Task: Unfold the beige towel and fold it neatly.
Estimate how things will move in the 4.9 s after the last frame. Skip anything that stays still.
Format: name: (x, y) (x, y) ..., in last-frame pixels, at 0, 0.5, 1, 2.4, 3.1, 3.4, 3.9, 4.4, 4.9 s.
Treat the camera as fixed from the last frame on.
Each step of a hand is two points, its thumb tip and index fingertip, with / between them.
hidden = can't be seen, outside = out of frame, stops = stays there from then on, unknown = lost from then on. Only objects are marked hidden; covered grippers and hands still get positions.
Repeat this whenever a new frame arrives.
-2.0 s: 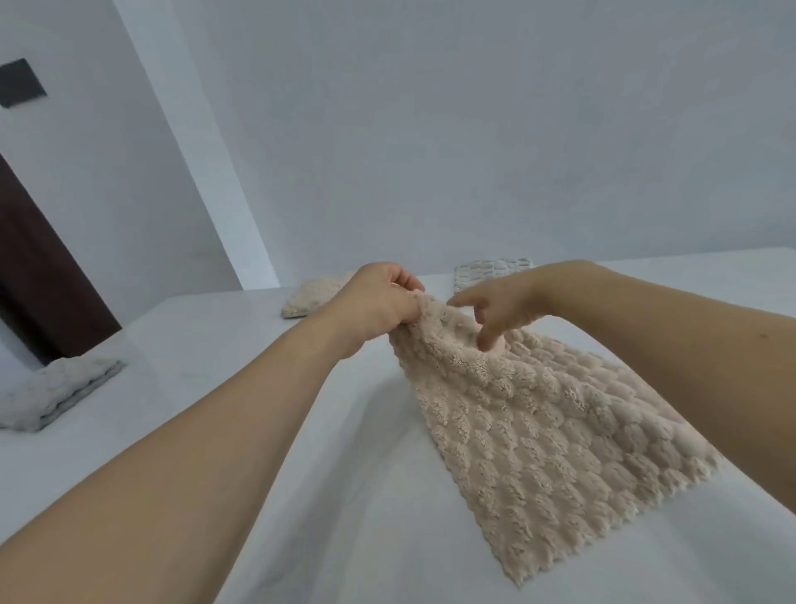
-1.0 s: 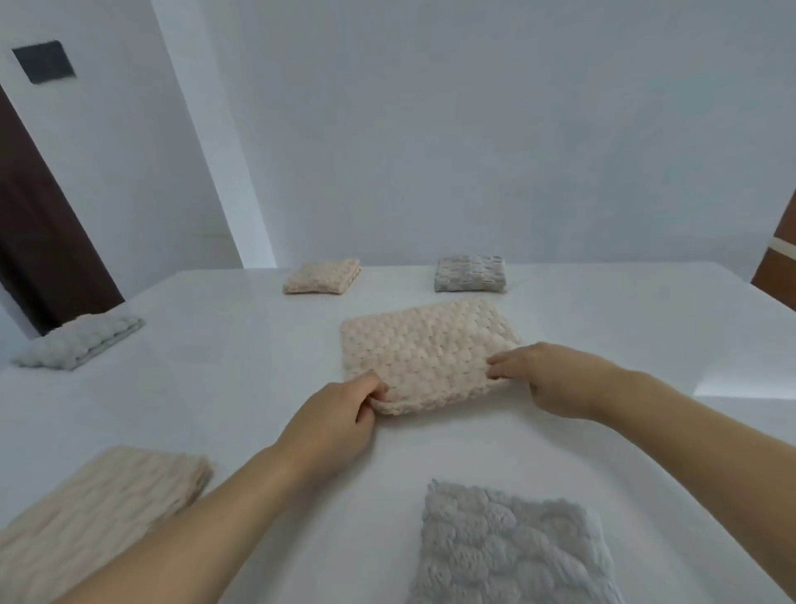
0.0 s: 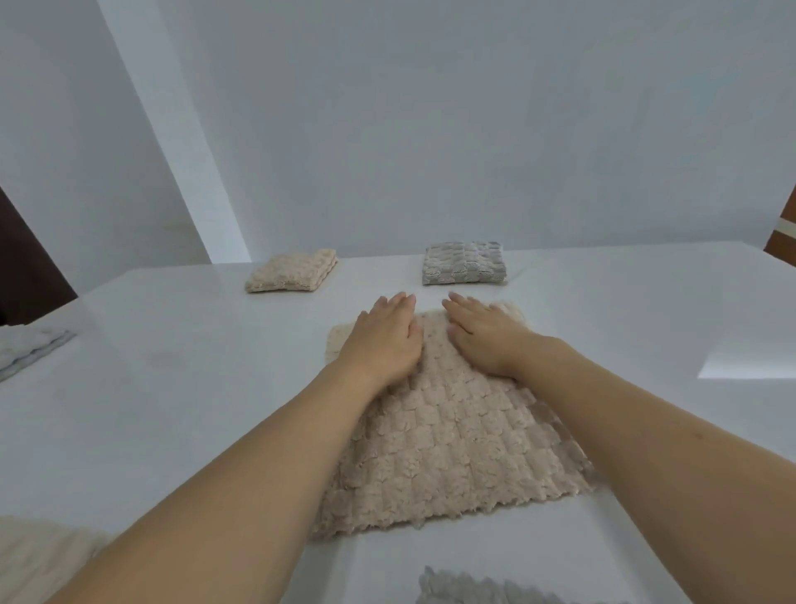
left hand: (417, 321)/(412, 296) (413, 338)/(405, 312) (406, 344)/(392, 315) (363, 354)/(354, 336) (409, 334)/(400, 309) (407, 335)/(398, 310) (358, 345)/(344, 321) (423, 381)/(410, 344) (364, 391)/(349, 356)
right hand: (449, 322)/(444, 297) (452, 328)/(450, 304) (459, 330)/(458, 297) (478, 335)/(475, 300) (445, 328)/(441, 305) (449, 327)/(445, 304) (485, 318)/(488, 297) (467, 372)/(465, 337) (532, 368)/(531, 336)

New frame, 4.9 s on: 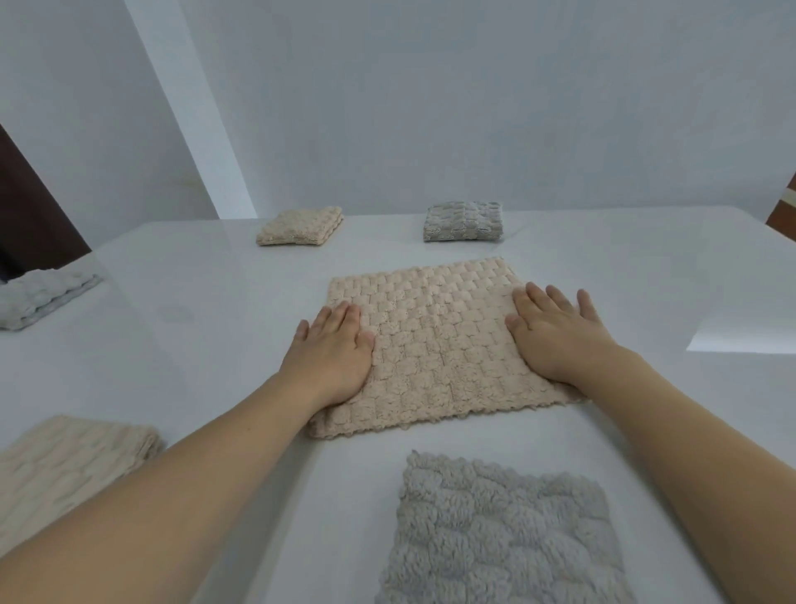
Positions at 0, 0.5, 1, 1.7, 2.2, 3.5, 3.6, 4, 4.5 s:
left hand: (366, 329)/(353, 301) (411, 356)/(396, 317) (379, 275)/(365, 247) (406, 287)/(399, 264) (363, 292)/(351, 273) (360, 323)/(351, 297) (358, 314)/(346, 289) (423, 349)/(409, 312) (394, 368)/(386, 347)
right hand: (515, 312)/(519, 286) (478, 341)/(480, 306) (454, 276)/(454, 245) (441, 283)/(438, 263) (483, 276)/(484, 256) (511, 312)/(507, 287) (508, 306)/(512, 279) (460, 337)/(462, 303) (494, 322)/(488, 307)

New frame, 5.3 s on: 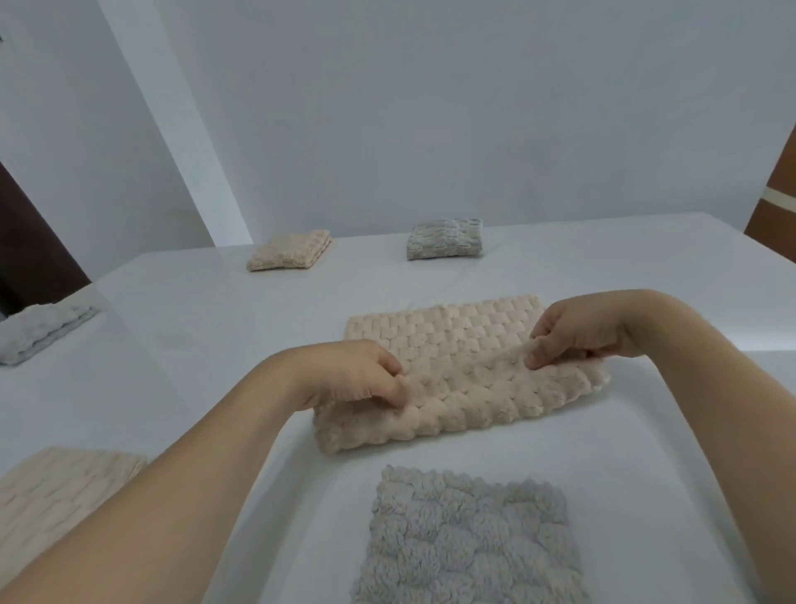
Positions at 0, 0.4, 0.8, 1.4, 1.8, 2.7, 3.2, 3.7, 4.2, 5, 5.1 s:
beige textured towel: (455, 377) (454, 331) (449, 340) (453, 346) (447, 295) (449, 313) (449, 327) stops
left hand: (406, 405)/(395, 406) (390, 310)/(383, 312) (375, 312)/(369, 311) (378, 312)/(380, 317) (358, 263)/(365, 264) (353, 271)/(352, 266) (402, 276)/(407, 268) (429, 317)/(424, 293) (425, 318)/(421, 294) (433, 320)/(423, 294) (416, 318)/(405, 294)
right hand: (533, 374)/(540, 376) (498, 284)/(525, 297) (512, 288)/(523, 307) (520, 304)/(531, 305) (523, 254)/(521, 247) (520, 253)/(526, 269) (489, 273)/(491, 263) (471, 305)/(473, 286) (472, 310)/(468, 287) (465, 312)/(467, 289) (483, 304)/(485, 283)

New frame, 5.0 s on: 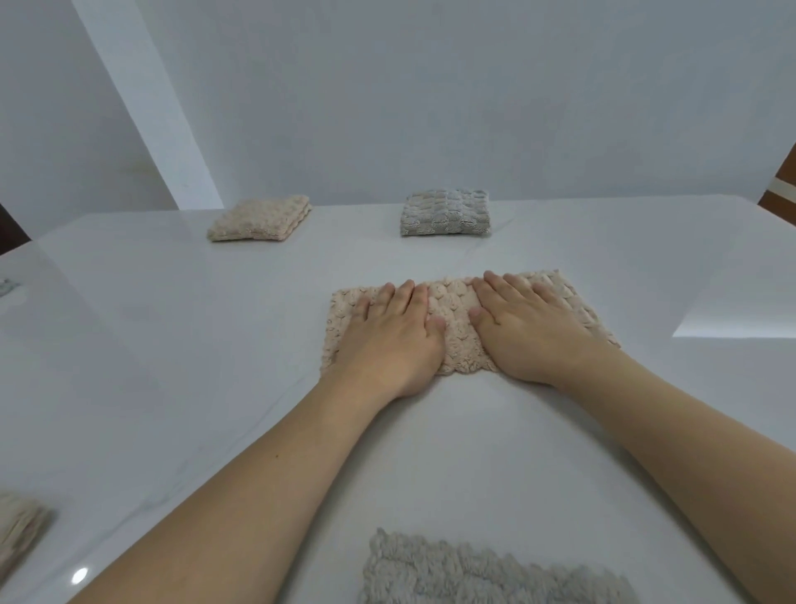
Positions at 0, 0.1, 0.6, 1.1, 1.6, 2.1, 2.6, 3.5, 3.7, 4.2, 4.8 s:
beige textured towel: (456, 326) (456, 326) (456, 326) (456, 326) (444, 338) (441, 346) (447, 346) (443, 347) (447, 343) (454, 345) (462, 332)
left hand: (435, 313)/(422, 280) (414, 310)/(400, 278) (437, 314)/(421, 280) (371, 302)/(358, 276) (384, 290)/(389, 296) (351, 319)/(383, 331) (338, 347)/(408, 334) (379, 344)/(352, 341) (388, 314)/(392, 291) (393, 320)/(390, 323) (432, 285)/(415, 296)
right hand: (474, 305)/(475, 275) (495, 295)/(496, 269) (478, 304)/(486, 275) (508, 290)/(520, 267) (505, 300)/(512, 289) (509, 287)/(504, 286) (525, 280)/(541, 275) (521, 288)/(531, 285) (521, 288)/(531, 283) (506, 293)/(496, 285) (506, 250)/(503, 306)

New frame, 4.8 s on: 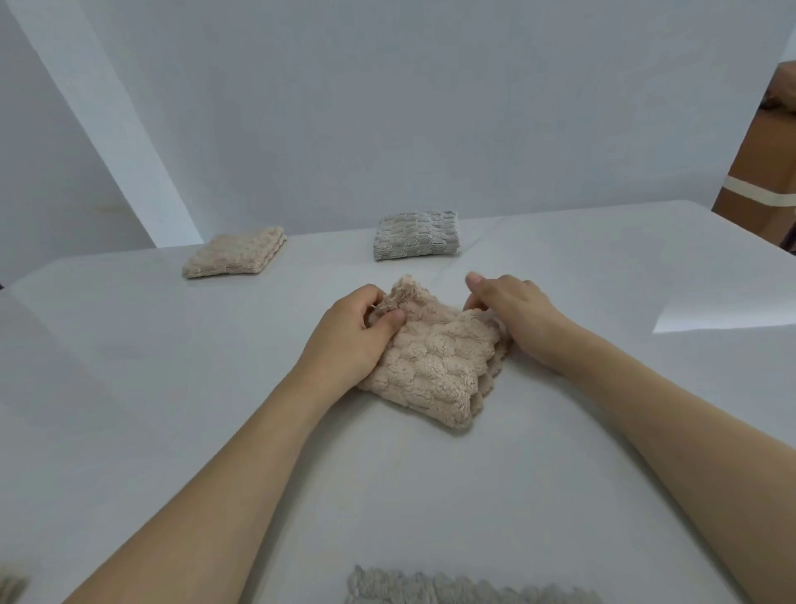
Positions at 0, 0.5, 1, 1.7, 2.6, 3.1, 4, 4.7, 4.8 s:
beige textured towel: (433, 356) (434, 354) (439, 351) (436, 347) (433, 332) (436, 340) (436, 347) stops
left hand: (402, 311)/(386, 322) (401, 302)/(380, 329) (410, 297)/(394, 316) (388, 340)/(385, 350) (447, 379)/(442, 346) (451, 362)/(439, 370) (474, 379)/(413, 309) (400, 312)/(368, 326) (403, 325)/(375, 337)
right hand: (468, 274)/(472, 325) (458, 309)/(485, 330) (459, 311)/(490, 332) (476, 308)/(501, 323) (470, 311)/(501, 326) (471, 307)/(470, 295) (472, 305)/(453, 293) (462, 312)/(457, 295) (459, 309)/(461, 304)

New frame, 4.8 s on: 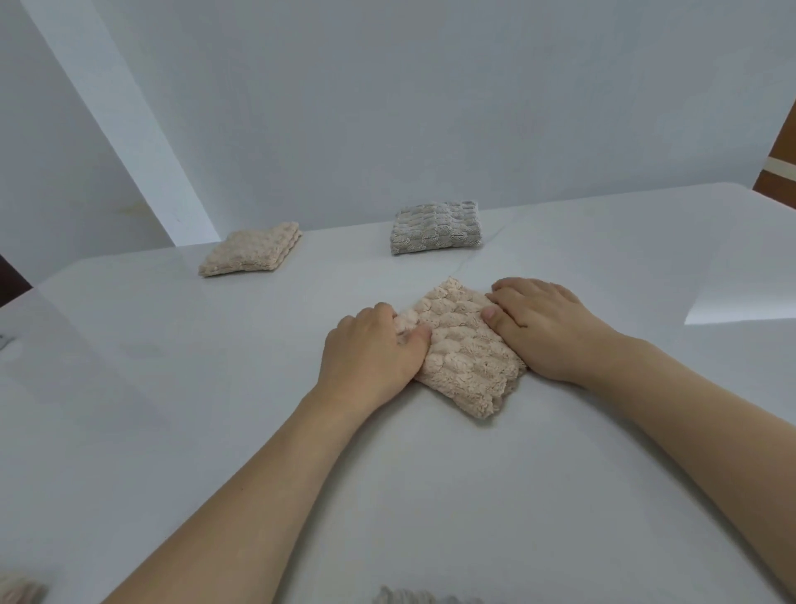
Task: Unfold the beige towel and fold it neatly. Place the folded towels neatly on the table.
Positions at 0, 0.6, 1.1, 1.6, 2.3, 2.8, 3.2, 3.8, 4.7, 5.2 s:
beige textured towel: (454, 347) (457, 343) (454, 343) (456, 336) (535, 319) (697, 331) outside outside outside outside
left hand: (424, 322)/(395, 335) (401, 306)/(408, 303) (385, 318)/(388, 334) (389, 318)/(394, 335) (446, 316)/(455, 326) (609, 350)/(614, 352) (733, 340)/(730, 343) outside outside outside/(791, 303)
right hand: (485, 305)/(485, 299) (483, 298)/(485, 282) (485, 299)/(494, 314) (490, 294)/(489, 310) (549, 275)/(524, 280) (680, 280)/(650, 300) (774, 262)/(749, 284) outside outside outside

